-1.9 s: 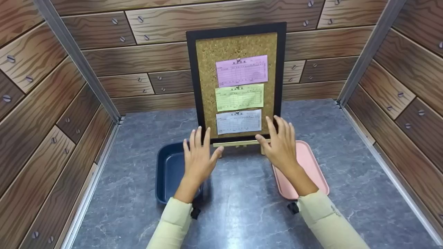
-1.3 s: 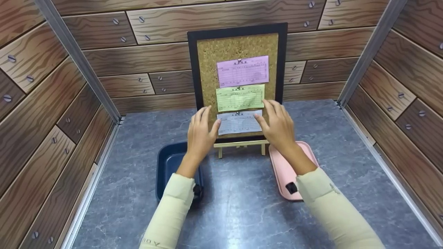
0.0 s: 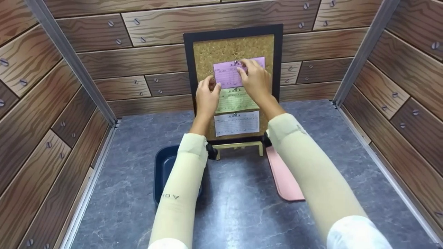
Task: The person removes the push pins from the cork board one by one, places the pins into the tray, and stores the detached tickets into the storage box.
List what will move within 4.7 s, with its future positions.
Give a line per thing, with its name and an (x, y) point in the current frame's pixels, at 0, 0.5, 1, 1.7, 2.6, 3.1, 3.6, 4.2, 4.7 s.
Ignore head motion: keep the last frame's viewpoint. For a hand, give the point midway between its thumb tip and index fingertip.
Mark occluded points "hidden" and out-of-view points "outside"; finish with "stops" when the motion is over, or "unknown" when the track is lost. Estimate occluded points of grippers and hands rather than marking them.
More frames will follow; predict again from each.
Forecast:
pink paper ticket: (238, 73) (238, 73) (236, 74) (236, 74) (232, 75) (216, 82) (199, 106) (186, 136) (176, 157)
small metal push pin: (236, 62) (236, 62) (236, 62) (235, 63) (239, 68) (258, 87) (279, 114) (295, 137) (301, 154)
left hand: (223, 85) (225, 82) (225, 82) (224, 82) (217, 86) (205, 100) (191, 127) (178, 161) (172, 181)
right hand: (244, 71) (243, 68) (242, 67) (241, 67) (245, 74) (263, 93) (284, 118) (299, 142) (304, 155)

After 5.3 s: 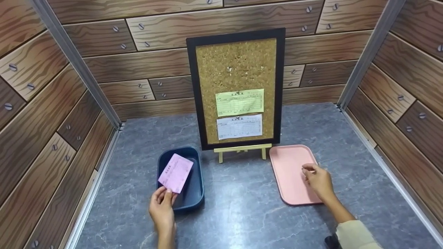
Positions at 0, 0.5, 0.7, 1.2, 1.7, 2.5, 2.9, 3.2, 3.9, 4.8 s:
pink paper ticket: (176, 173) (185, 179) (178, 176) stops
left hand: (176, 190) (180, 190) (181, 189) (187, 178) (199, 164) (217, 137) (220, 125) (222, 118) (224, 110) (225, 108)
right hand: (307, 170) (306, 173) (307, 173) (308, 170) (303, 160) (288, 139) (278, 128) (271, 120) (252, 104) (244, 98)

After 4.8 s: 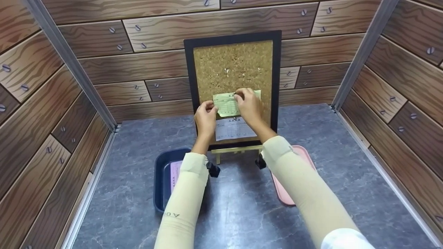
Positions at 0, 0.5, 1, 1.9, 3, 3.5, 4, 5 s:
green paper ticket: (234, 104) (234, 104) (235, 104) (235, 105) (221, 113) (209, 128) (191, 145) (169, 174)
small metal push pin: (235, 94) (235, 94) (235, 95) (235, 96) (255, 113) (275, 125) (287, 144) (297, 169)
left hand: (222, 109) (222, 109) (222, 108) (221, 107) (205, 123) (195, 141) (180, 161) (164, 186)
right hand: (241, 99) (241, 98) (241, 99) (240, 101) (261, 118) (280, 129) (291, 147) (301, 171)

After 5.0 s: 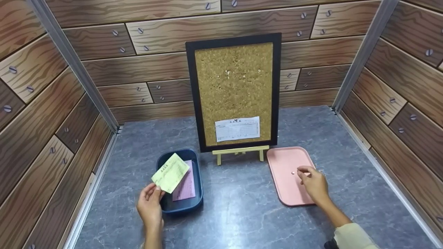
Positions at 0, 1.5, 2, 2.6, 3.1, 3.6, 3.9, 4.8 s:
green paper ticket: (170, 173) (177, 187) stops
small metal push pin: (298, 170) (297, 181) stops
left hand: (166, 186) (182, 178) (198, 166) (213, 152) (215, 141) (219, 136) (220, 135) (224, 132)
right hand: (302, 172) (303, 170) (294, 159) (281, 145) (273, 137) (261, 129) (254, 127) (243, 124)

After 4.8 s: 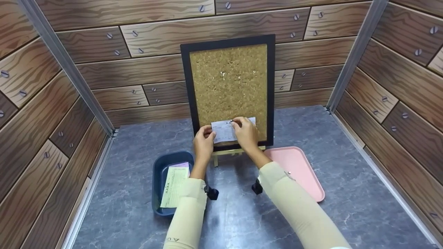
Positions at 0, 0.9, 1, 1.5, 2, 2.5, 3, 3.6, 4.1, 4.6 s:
white paper ticket: (232, 131) (232, 131) (231, 131) (231, 132) (231, 131) (230, 130) (225, 133) (211, 143) (192, 157) (179, 168)
small metal push pin: (232, 122) (231, 122) (231, 122) (230, 123) (232, 123) (243, 123) (258, 129) (279, 138) (289, 151) (298, 163)
left hand: (220, 133) (220, 132) (220, 132) (220, 132) (219, 133) (217, 134) (211, 139) (195, 151) (178, 166) (165, 179)
right hand: (239, 125) (237, 125) (237, 125) (237, 125) (238, 127) (249, 126) (264, 133) (284, 141) (294, 153) (302, 165)

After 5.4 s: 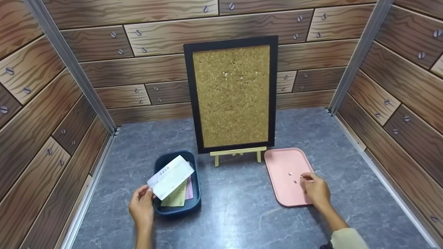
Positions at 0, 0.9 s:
white paper ticket: (170, 178) (173, 189)

